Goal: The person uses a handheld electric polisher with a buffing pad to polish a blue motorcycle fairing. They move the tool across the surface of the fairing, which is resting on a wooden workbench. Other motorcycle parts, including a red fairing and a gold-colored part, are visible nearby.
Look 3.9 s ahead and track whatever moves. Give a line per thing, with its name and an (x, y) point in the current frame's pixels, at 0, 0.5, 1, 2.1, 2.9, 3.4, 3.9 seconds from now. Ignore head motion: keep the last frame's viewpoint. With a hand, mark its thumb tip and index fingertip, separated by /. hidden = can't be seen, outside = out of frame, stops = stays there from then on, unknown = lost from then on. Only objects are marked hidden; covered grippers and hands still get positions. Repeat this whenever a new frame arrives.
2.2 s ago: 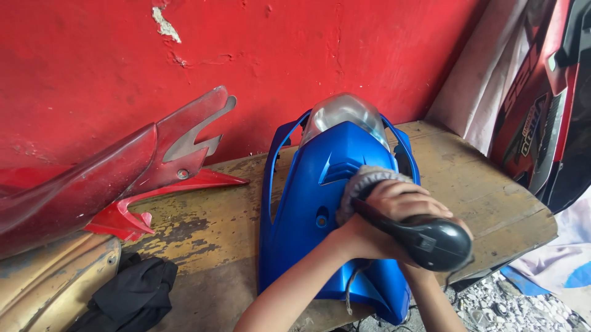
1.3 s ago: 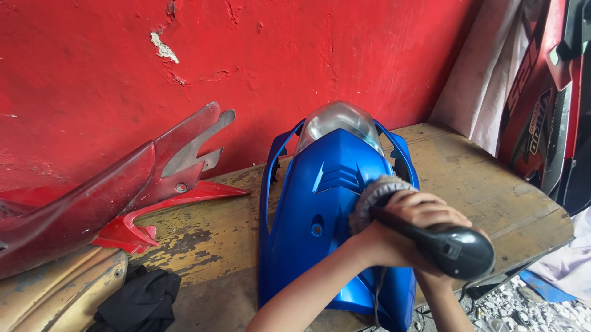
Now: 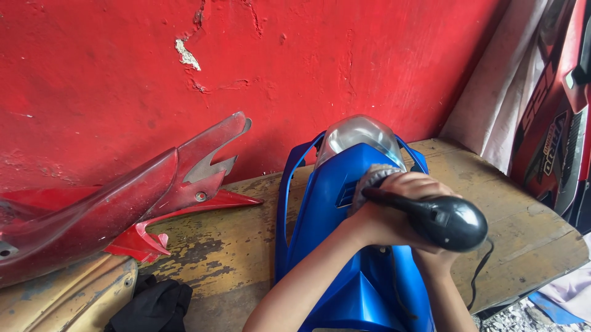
black electric polisher with buffing pad: (423, 208) (416, 190) (407, 176) (372, 160) (358, 197) (365, 217) (363, 224)
left hand: (443, 247)/(455, 201) (434, 229)/(439, 177) (430, 212)/(429, 157) (390, 191)/(388, 168) (378, 224)/(377, 178) (384, 229)/(388, 202) (387, 243)/(385, 209)
right hand: (410, 225)/(434, 207) (398, 209)/(427, 188) (391, 196)/(448, 169) (356, 171)/(405, 138) (346, 221)/(388, 182) (350, 236)/(391, 201) (353, 242)/(391, 207)

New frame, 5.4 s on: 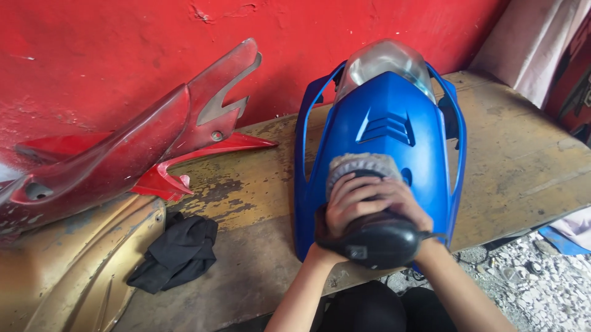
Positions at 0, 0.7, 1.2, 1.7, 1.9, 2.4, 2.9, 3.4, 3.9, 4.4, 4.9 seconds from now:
black electric polisher with buffing pad: (371, 217) (343, 227) (368, 213) (381, 209) (351, 220) (328, 231) (302, 233) (296, 226) (282, 227) (278, 225) (274, 231)
left hand: (390, 228)/(388, 204) (353, 233)/(351, 215) (372, 225)/(372, 201) (387, 218)/(389, 192) (357, 225)/(359, 207) (336, 233)/(331, 217) (322, 241)/(304, 216) (325, 240)/(294, 209) (310, 244)/(278, 211) (305, 243)/(276, 209) (300, 247)/(271, 213)
right hand: (378, 221)/(386, 202) (361, 226)/(364, 216) (391, 206)/(394, 198) (400, 202)/(407, 195) (371, 215)/(370, 205) (335, 240)/(335, 218) (303, 248)/(302, 218) (297, 254)/(292, 212) (287, 251)/(274, 214) (284, 247)/(272, 212) (280, 254)/(266, 218)

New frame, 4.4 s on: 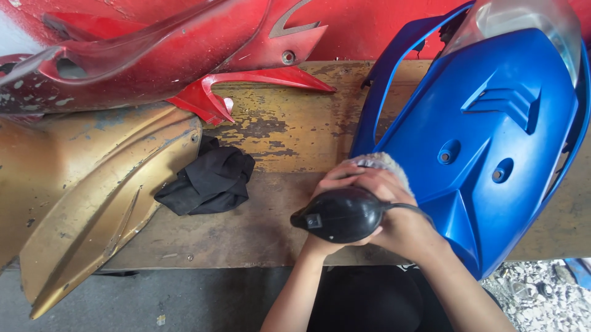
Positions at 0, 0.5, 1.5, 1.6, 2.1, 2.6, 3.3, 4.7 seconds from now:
black electric polisher with buffing pad: (353, 199) (349, 205) (391, 212) (408, 219) (418, 203) (390, 176) (381, 190) (549, 199)
left hand: (380, 228)/(356, 180) (377, 233)/(348, 183) (419, 234)/(398, 198) (435, 229)/(420, 200) (447, 224)/(429, 187) (417, 210)/(394, 158) (406, 218)/(383, 164) outside
right hand: (351, 225)/(353, 183) (348, 233)/(346, 188) (385, 233)/(402, 194) (401, 236)/(420, 202) (406, 225)/(432, 187) (381, 202)/(399, 156) (374, 216)/(386, 170) (514, 209)/(550, 188)

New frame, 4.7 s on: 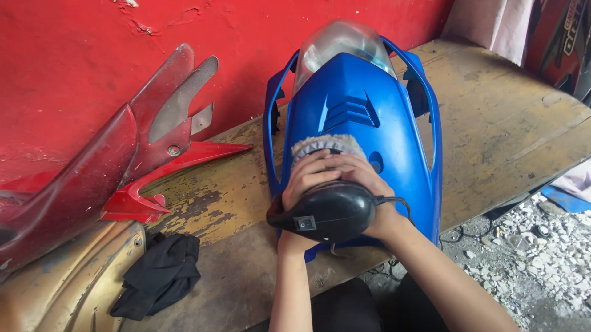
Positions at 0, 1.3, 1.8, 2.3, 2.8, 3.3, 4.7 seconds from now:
black electric polisher with buffing pad: (330, 194) (390, 218) (418, 213) (447, 218) (458, 227) (462, 228) (470, 236)
left hand: (352, 204)/(338, 178) (419, 239)/(411, 204) (458, 240)/(458, 200) (491, 245)/(500, 206) (498, 252)/(514, 218) (497, 255)/(501, 216) (512, 265)/(500, 219)
right hand: (327, 207)/(337, 182) (388, 218)/(399, 197) (408, 221)/(438, 191) (448, 206)/(440, 190) (460, 219)/(450, 205) (463, 221)/(467, 214) (480, 239)/(487, 222)

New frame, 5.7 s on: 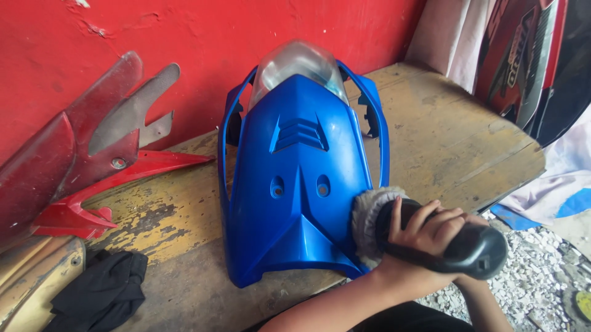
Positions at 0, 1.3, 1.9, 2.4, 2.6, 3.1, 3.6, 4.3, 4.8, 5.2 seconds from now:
black electric polisher with buffing pad: (432, 237) (404, 181) (395, 172) (396, 164) (378, 148) (367, 142) (344, 136) (307, 129) (299, 131) (258, 146)
left hand: (467, 267)/(457, 222) (432, 222)/(430, 175) (424, 211)/(418, 162) (425, 206)/(424, 149) (403, 186)/(399, 128) (393, 171)/(375, 108) (366, 159)/(346, 104) (336, 147)/(301, 105) (324, 148)/(289, 108) (281, 162)/(242, 121)
right hand: (434, 240)/(454, 220) (403, 190)/(414, 176) (397, 177)/(409, 165) (401, 171)/(414, 157) (383, 157)/(395, 143) (349, 165)/(372, 138) (328, 156)/(336, 139) (300, 147)/(309, 126) (292, 154)/(306, 129) (265, 170)/(269, 133)

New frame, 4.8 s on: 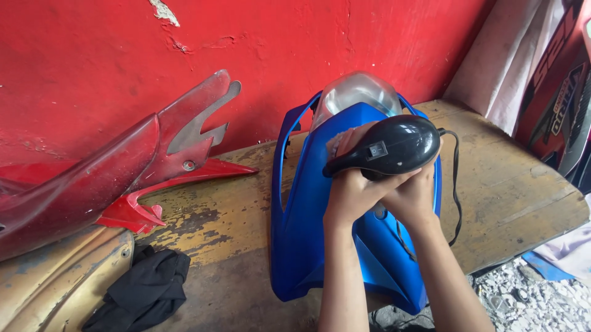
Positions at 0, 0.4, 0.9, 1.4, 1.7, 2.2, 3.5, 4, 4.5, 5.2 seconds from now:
black electric polisher with buffing pad: (383, 150) (345, 159) (332, 162) (356, 159) (412, 174) (425, 180) (367, 133) (344, 123) (330, 130) (300, 135)
left hand: (417, 170)/(387, 129) (377, 178)/(346, 136) (353, 182)/(326, 144) (372, 181)/(351, 140) (421, 203)/(419, 154) (441, 210)/(436, 165) (392, 157)/(374, 121) (372, 149)/(367, 126) (358, 149)/(334, 106) (320, 154)/(309, 124)
right hand: (366, 170)/(381, 148) (338, 182)/(351, 148) (323, 178)/(336, 142) (344, 174)/(359, 148) (389, 191)/(410, 162) (403, 195)/(428, 169) (351, 158)/(364, 135) (333, 145)/(387, 97) (322, 147)/(363, 106) (300, 154)/(313, 107)

